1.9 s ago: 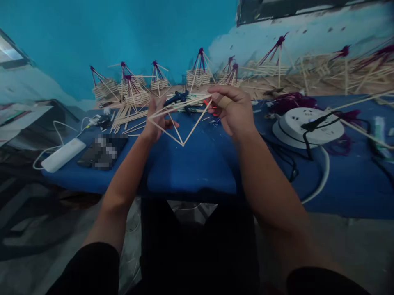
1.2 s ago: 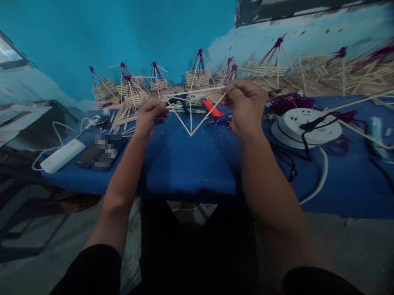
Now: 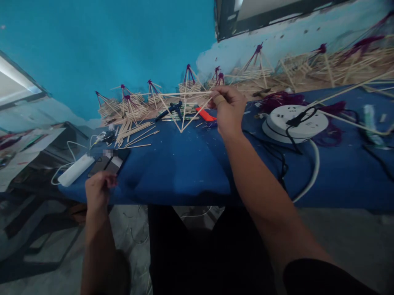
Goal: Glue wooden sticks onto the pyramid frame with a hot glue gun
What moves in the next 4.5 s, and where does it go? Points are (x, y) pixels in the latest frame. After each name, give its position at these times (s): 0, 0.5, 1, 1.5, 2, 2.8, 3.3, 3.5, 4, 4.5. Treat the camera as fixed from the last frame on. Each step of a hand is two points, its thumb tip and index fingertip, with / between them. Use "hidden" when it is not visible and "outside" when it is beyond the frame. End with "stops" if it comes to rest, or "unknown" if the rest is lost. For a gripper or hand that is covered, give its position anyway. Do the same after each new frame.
wooden stick pyramid frame: (184, 107) (177, 107) (166, 114) (169, 106) (173, 105) (186, 125) (182, 140) (180, 140) (182, 139) (183, 143)
left hand: (107, 174)/(115, 177) (166, 109)/(156, 97) (162, 113)/(167, 116) (162, 117)/(164, 115) (164, 113)/(163, 116) (173, 124)/(171, 128) (183, 119)/(180, 116) (182, 118)/(179, 117) (178, 118)/(177, 115) (177, 120)/(177, 118)
right hand: (210, 89)/(210, 92) (203, 97)/(202, 96) (193, 107)/(194, 104) (195, 105)/(197, 105) (200, 101)/(201, 97) (193, 105)/(193, 102) (180, 118)/(180, 117) (181, 119)/(178, 115) (178, 121)/(175, 116) (177, 123)/(174, 118)

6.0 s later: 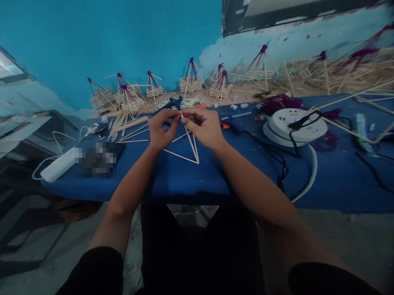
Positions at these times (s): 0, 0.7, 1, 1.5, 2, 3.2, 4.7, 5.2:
left hand: (179, 116)/(181, 114) (179, 117)/(180, 111) (179, 115)/(180, 113) (182, 116)/(181, 115) (183, 119)/(183, 119) (183, 118)/(180, 117) (170, 108)/(173, 113) (144, 129)/(146, 126)
right hand: (180, 120)/(178, 116) (178, 120)/(178, 117) (179, 116)/(179, 115) (182, 115)/(183, 115) (182, 117)/(182, 117) (180, 118)/(182, 119) (178, 124)/(186, 120) (181, 122)/(185, 116)

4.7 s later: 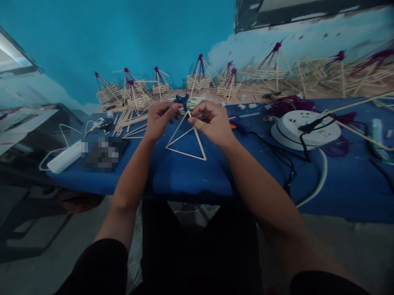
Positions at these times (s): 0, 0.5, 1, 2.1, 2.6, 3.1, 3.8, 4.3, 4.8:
thin wooden stick: hidden hidden hidden hidden hidden (140, 109) (151, 105) (152, 105) (154, 106)
dark blue cutting pliers: (180, 100) (180, 100) (180, 100) (180, 100) (174, 101) (181, 88) (240, 67) (232, 79) (234, 82)
left hand: (177, 105)/(180, 110) (148, 125)/(150, 123) (126, 98)/(125, 97) (146, 132)/(148, 128) (148, 130)/(151, 127) (145, 111)/(146, 112) (146, 105)/(148, 105) (151, 104)/(152, 105) (153, 106)/(154, 106)
right hand: (184, 121)/(193, 117) (188, 120)/(192, 114) (188, 114)/(192, 114) (202, 102)/(199, 103) (185, 112)/(186, 106) (188, 101)/(190, 96) (215, 84)/(216, 83) (221, 88)/(216, 93) (253, 60)/(220, 90)

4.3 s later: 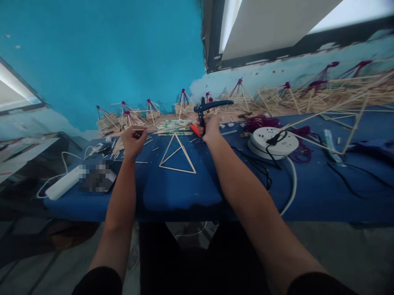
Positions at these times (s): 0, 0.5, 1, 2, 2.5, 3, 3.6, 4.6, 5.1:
thin wooden stick: (147, 131) (148, 131) (149, 131) (153, 106) (156, 113) (158, 116) (161, 116) (166, 112) (167, 114)
dark blue cutting pliers: (205, 111) (205, 115) (205, 113) (189, 107) (183, 111) (183, 112) (184, 112) (193, 109) (193, 112)
left hand: (145, 131)/(146, 131) (147, 132)/(148, 131) (147, 132)/(148, 131) (148, 109)/(144, 111) (149, 113)/(149, 115) (157, 117)/(154, 117) (161, 117)/(158, 117) stops
right hand: (202, 114)/(199, 119) (220, 96)/(200, 117) (201, 104)/(205, 112) (185, 124)/(188, 123) (181, 128)/(184, 126) (180, 128)/(184, 128) (181, 127)/(184, 128) (179, 123)/(191, 126) (182, 123)/(191, 130)

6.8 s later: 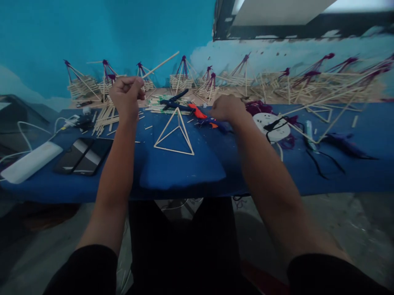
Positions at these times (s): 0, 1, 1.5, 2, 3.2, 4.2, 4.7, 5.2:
thin wooden stick: (154, 70) (160, 79) (163, 86) (157, 92) (155, 109) (152, 112) stops
blue hot glue gun: (208, 122) (227, 105) (225, 112) (228, 84) (220, 86) (204, 99) (202, 102) (202, 103)
left hand: (140, 78)/(134, 80) (151, 80)/(143, 86) (156, 88)/(149, 91) (153, 96)/(148, 96) (177, 118)/(173, 120) (172, 125)/(167, 123) (170, 124)/(165, 118) unknown

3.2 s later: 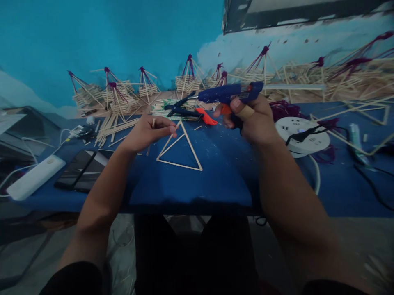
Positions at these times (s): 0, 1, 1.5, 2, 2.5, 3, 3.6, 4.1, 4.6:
blue hot glue gun: (233, 96) (210, 115) (208, 117) (207, 118) (206, 119) (207, 119) (210, 118) (205, 118) (209, 119)
left hand: (179, 132)/(176, 132) (173, 139)/(168, 137) (172, 138)/(166, 130) unknown
right hand: (228, 99)/(227, 106) (216, 119)/(213, 117) (214, 119)/(215, 121) (211, 120)/(215, 119) (211, 119)/(213, 121) (212, 121)/(208, 123) (216, 117)/(211, 118) (213, 121)/(207, 117) (216, 121)/(211, 116)

